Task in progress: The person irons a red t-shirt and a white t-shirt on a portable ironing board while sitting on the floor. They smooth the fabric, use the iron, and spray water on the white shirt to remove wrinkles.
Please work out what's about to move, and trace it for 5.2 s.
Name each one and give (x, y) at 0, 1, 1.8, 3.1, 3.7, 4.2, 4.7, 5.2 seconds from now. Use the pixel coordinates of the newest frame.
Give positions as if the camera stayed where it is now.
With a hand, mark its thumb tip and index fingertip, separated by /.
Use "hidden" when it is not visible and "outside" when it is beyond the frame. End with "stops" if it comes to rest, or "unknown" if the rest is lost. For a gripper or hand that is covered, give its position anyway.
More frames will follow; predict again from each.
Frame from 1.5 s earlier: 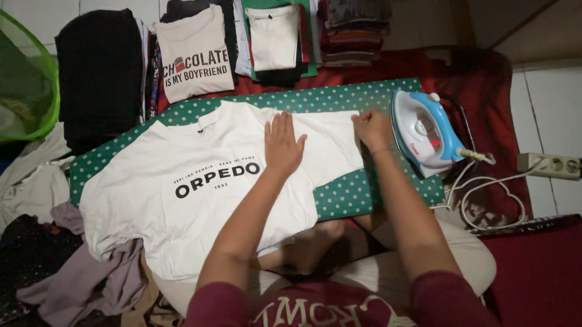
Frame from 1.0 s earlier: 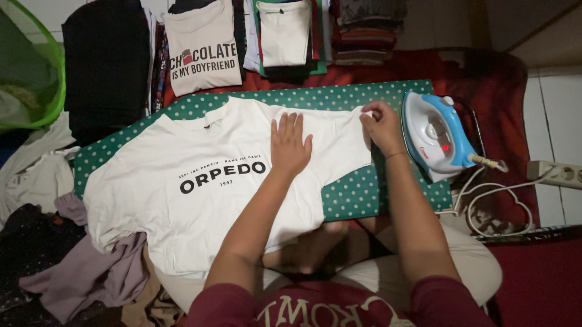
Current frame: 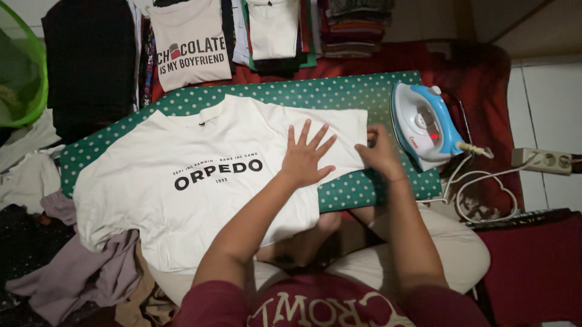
blue and white iron: (426, 125) (426, 125) (412, 122) (336, 135) (319, 150) (316, 149) (344, 158) (359, 134)
left hand: (332, 169)/(334, 135) (339, 171)/(338, 132) (321, 184)/(325, 158) (284, 148)/(269, 113) (273, 132)/(266, 105) (259, 106)/(254, 101) (287, 126)/(284, 105) (285, 127)/(283, 106)
right hand: (357, 145)/(366, 128) (362, 124)/(365, 113) (411, 111)/(435, 106) (329, 141)/(346, 121) (310, 140)/(334, 138) (307, 140)/(330, 137) (335, 149)/(358, 148) (352, 130)/(367, 112)

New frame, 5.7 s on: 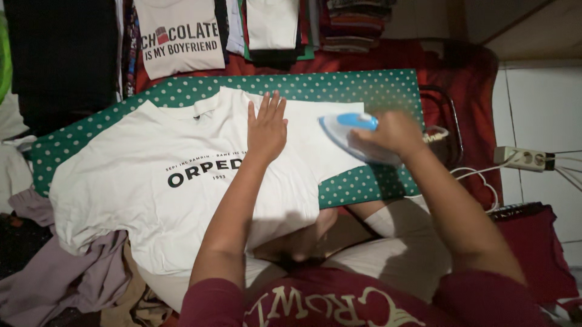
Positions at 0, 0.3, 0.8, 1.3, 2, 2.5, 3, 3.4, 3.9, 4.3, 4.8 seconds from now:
white ORPEDO t-shirt: (216, 177) (216, 177) (216, 177) (216, 177) (216, 177) (216, 177) (216, 177) (216, 177) (206, 183) (176, 177) (167, 139)
blue and white iron: (360, 135) (348, 130) (350, 154) (331, 166) (317, 133) (364, 132) (372, 141) (403, 135) stops
left hand: (285, 122)/(283, 100) (283, 122)/(280, 99) (281, 120)/(279, 97) (273, 116)/(275, 94) (271, 119)/(272, 94) (272, 120)/(273, 94) (271, 119)/(272, 94) (260, 114)/(265, 98) (257, 125)/(258, 118) (171, 98)/(155, 83) (195, 83)/(189, 67)
right hand: (353, 135)/(371, 123) (342, 133)/(358, 117) (341, 149)/(360, 136) (321, 153)/(344, 153) (306, 116)/(330, 118) (351, 116)/(373, 125) (365, 118)/(385, 127) (400, 112)/(424, 120) (340, 117)/(337, 96) (288, 76)/(290, 73) (335, 51)/(330, 38)

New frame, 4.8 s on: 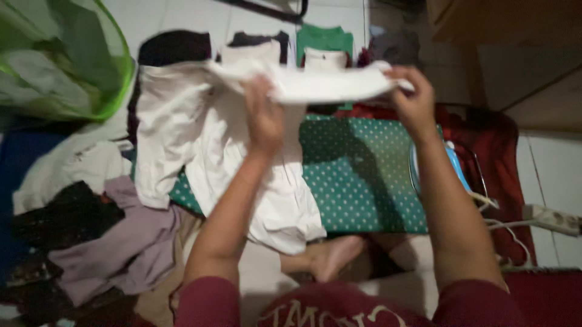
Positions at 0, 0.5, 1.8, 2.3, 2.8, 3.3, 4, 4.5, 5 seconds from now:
white ORPEDO t-shirt: (244, 141) (261, 155) (252, 157) stops
blue and white iron: (442, 173) (442, 173) (372, 160) (363, 153) (357, 176) (358, 186) (339, 183) (344, 164) (346, 141)
left hand: (274, 101)/(273, 88) (309, 192)/(309, 188) (315, 203)/(315, 201) (312, 200)/(314, 201) (312, 198)/(314, 197) (309, 197)/(310, 198) (311, 187)/(317, 185) (313, 155)/(319, 147) (317, 146)/(324, 137)
right hand: (391, 91)/(387, 80) (367, 162)/(368, 149) (359, 151)/(376, 147) (351, 148)/(368, 141) (347, 177)/(364, 168) (349, 189)/(366, 182) (340, 162)/(352, 170) (343, 148)/(354, 158) (343, 124)/(352, 136)

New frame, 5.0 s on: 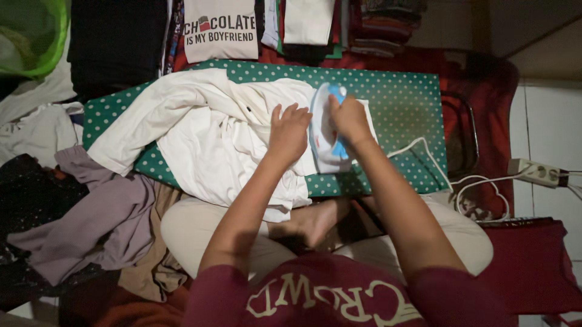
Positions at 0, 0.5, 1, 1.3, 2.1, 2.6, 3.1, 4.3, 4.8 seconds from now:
white ORPEDO t-shirt: (232, 136) (232, 136) (232, 136) (232, 136) (232, 136) (213, 155) (204, 177) (260, 105) (228, 103)
blue and white iron: (331, 127) (353, 138) (384, 157) (373, 132) (398, 143) (424, 144) stops
left hand: (302, 126)/(309, 115) (305, 148)/(308, 126) (304, 150)/(308, 128) (296, 160)/(301, 140) (289, 180)/(293, 175) (259, 190)/(268, 181) (115, 230)/(117, 223) (150, 89)/(150, 85) (106, 130)/(100, 123)
right hand: (331, 99)/(341, 111) (356, 110)/(368, 116) (384, 132)/(392, 133) (372, 105)/(374, 110) (403, 113)/(412, 120) (374, 94)/(393, 82) (228, 130)/(204, 118) (331, 106)/(333, 87) (303, 165)/(298, 148)

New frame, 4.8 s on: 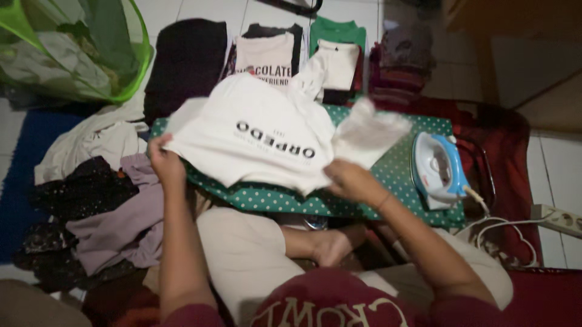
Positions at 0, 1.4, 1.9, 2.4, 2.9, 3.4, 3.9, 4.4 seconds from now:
white ORPEDO t-shirt: (268, 127) (276, 148) (275, 146) (272, 146) (281, 143) (255, 143) (259, 144) (261, 144)
left hand: (169, 140)/(166, 134) (345, 143)/(345, 137) (346, 145)/(350, 139) (342, 148)/(346, 136) (296, 182)/(296, 169) (230, 163)/(233, 148) (332, 167)/(336, 160) (337, 170)/(341, 151)
right hand: (331, 182)/(328, 166) (382, 145)/(389, 144) (385, 138)/(394, 130) (383, 150)/(390, 130) (330, 217)/(328, 211) (375, 173)/(377, 171) (368, 169)/(376, 171) (375, 169)/(377, 169)

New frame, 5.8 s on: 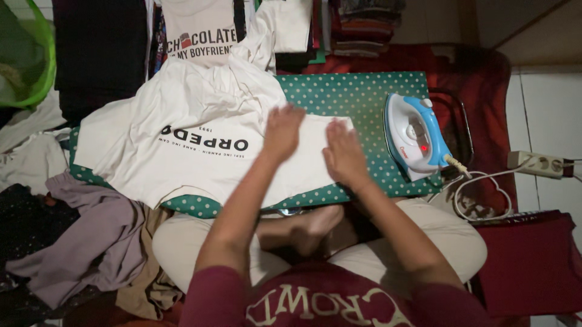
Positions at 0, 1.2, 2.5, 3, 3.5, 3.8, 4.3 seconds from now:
left hand: (294, 126)/(304, 110) (298, 152)/(299, 131) (319, 151)/(325, 127) (323, 156)/(327, 132) (327, 172)/(325, 140) (332, 178)/(342, 153) (331, 181)/(350, 163)
right hand: (327, 149)/(334, 124) (314, 211)/(296, 193) (362, 146)/(367, 145) (328, 158)/(330, 136) (340, 150)/(338, 127) (362, 137)/(362, 114) (357, 158)/(366, 156)

